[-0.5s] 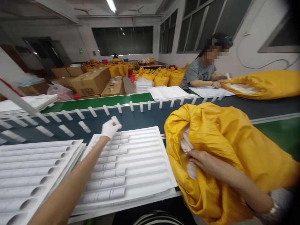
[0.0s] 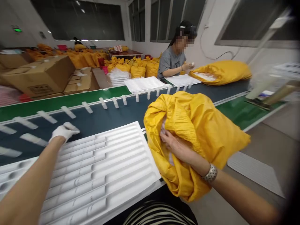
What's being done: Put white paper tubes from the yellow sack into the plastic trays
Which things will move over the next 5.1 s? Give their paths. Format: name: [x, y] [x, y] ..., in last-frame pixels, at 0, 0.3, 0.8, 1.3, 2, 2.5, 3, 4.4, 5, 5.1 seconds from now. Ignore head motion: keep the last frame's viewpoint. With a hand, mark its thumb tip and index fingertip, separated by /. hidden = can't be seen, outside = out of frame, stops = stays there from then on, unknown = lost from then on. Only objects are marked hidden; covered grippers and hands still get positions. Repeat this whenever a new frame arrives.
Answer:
white inner tube: [69, 126] outside stops
white printed paper tube: [62, 151] [54, 143] stops
white inner tube: hidden [162, 140] [169, 150] [157, 173] [153, 176] [137, 160] [87, 123] [31, 145] stops
white printed paper tube: hidden hidden [98, 159] [132, 181] [138, 188] [126, 170] [91, 129] hidden [43, 150] [43, 150]
white inner tube: hidden hidden hidden hidden hidden hidden hidden [143, 178] outside outside
white printed paper tube: hidden hidden hidden hidden hidden hidden hidden [86, 145] outside outside
left hand: [79, 128]/[73, 130] [97, 150]/[98, 146] [104, 159]/[102, 161] [140, 179]/[144, 182] [146, 190]/[152, 177] [132, 160]/[131, 165] [94, 127]/[91, 127] [93, 149]/[95, 143] [133, 203]/[137, 197] [137, 206]/[144, 194]
right hand: [165, 142]/[158, 139] [161, 140]/[159, 142] [167, 153]/[163, 149] [165, 170]/[158, 162] [155, 181]/[154, 173] [156, 157]/[153, 153] [165, 156]/[159, 154] [149, 164]/[149, 156] [146, 197]/[140, 192] [149, 207]/[144, 191]

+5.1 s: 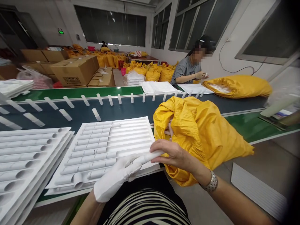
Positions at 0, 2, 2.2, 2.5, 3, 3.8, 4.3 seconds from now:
white inner tube: [152, 154] [114, 106] stops
white printed paper tube: [138, 161] [116, 112] stops
white inner tube: hidden hidden hidden hidden [172, 137] [162, 149] [157, 150]
white printed paper tube: [78, 181] [78, 181] [78, 181] [98, 169] [129, 151] [148, 156] [144, 156]
left hand: [145, 161]/[149, 161] [95, 125]/[96, 118] [76, 183]/[88, 175] unknown
right hand: [153, 162]/[151, 155] [170, 146]/[173, 151] [171, 144]/[173, 150] [172, 147]/[174, 149] [176, 142]/[172, 136] [160, 159]/[156, 147] [159, 160]/[155, 150]

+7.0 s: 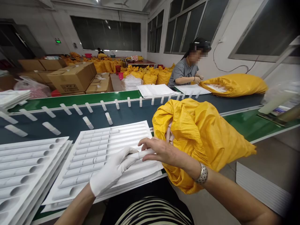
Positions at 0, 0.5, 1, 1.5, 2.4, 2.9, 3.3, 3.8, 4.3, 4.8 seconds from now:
white inner tube: [147, 153] [153, 152] [157, 147] [159, 147] [160, 153] [161, 152] [161, 151] [160, 154] [160, 157] [156, 146]
white printed paper tube: [133, 157] [138, 156] [144, 152] [146, 154] [145, 160] [149, 157] [148, 157] [148, 159] [148, 163] [145, 155]
left hand: [137, 157]/[142, 158] [143, 156]/[142, 157] [146, 157]/[146, 156] [147, 161]/[145, 161] [149, 164]/[145, 174] [147, 165]/[151, 155] [146, 165]/[150, 160] [145, 168]/[150, 157] [153, 166]/[156, 166] [155, 153]/[151, 158]
right hand: [142, 161]/[139, 148] [154, 157]/[156, 153] [155, 156]/[156, 155] [155, 156]/[156, 155] [165, 160]/[160, 158] [159, 153]/[164, 157] [161, 162]/[157, 158] [156, 159]/[166, 165] [157, 170]/[153, 163] [155, 157]/[151, 143]

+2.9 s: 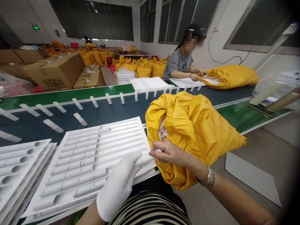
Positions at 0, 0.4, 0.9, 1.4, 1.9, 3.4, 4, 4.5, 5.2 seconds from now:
white inner tube: [148, 157] [148, 155] [147, 158] [146, 162] [143, 149] [80, 114] stops
white printed paper tube: [136, 162] [134, 162] [135, 163] [135, 169] [132, 158] [86, 120] stops
white inner tube: hidden hidden hidden hidden hidden [157, 147] [139, 165] [143, 163] [102, 109]
white printed paper tube: hidden hidden hidden hidden hidden hidden [125, 171] [129, 168] [105, 115]
left hand: [138, 167]/[142, 156] [136, 167]/[141, 161] [135, 170]/[140, 158] [143, 168]/[148, 167] [146, 153]/[142, 159] unknown
right hand: [150, 154]/[156, 157] [151, 164]/[147, 158] [147, 161]/[157, 165] [147, 172]/[143, 165] [145, 159]/[140, 144] [158, 151]/[153, 145] [134, 175]/[137, 165] [144, 169]/[144, 162] [168, 144]/[164, 145]

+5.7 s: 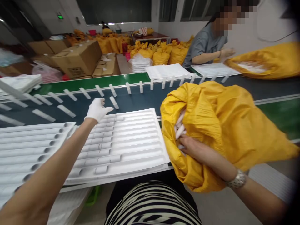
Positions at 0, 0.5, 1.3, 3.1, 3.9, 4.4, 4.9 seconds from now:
white inner tube: hidden [175, 142] [151, 158] [161, 162] [162, 161] [118, 124] [92, 102]
white printed paper tube: [101, 169] [114, 168] [138, 165] [146, 167] [149, 166] [115, 128] [97, 108]
right hand: [180, 145]/[180, 148] [177, 148]/[172, 144] [144, 172]/[144, 166] [167, 168]/[163, 163] [165, 168]/[158, 158] [182, 131]/[177, 133] [182, 134]/[176, 131]

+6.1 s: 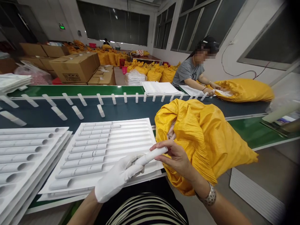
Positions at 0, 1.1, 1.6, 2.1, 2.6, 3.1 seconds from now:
white inner tube: [156, 153] [117, 103] [114, 108] [102, 111] stops
white printed paper tube: [139, 162] [118, 110] [115, 113] [105, 117] stops
white inner tube: hidden hidden [173, 149] [166, 152] [156, 155] [147, 159]
white printed paper tube: hidden hidden hidden [95, 168] [94, 169] [125, 168]
left hand: [145, 162]/[149, 162] [123, 115]/[119, 115] [120, 113]/[111, 112] [93, 182]/[98, 174] [98, 170]/[101, 166] [127, 169]/[130, 168]
right hand: [157, 159]/[158, 149] [173, 147]/[171, 148] [173, 151]/[173, 153] unknown

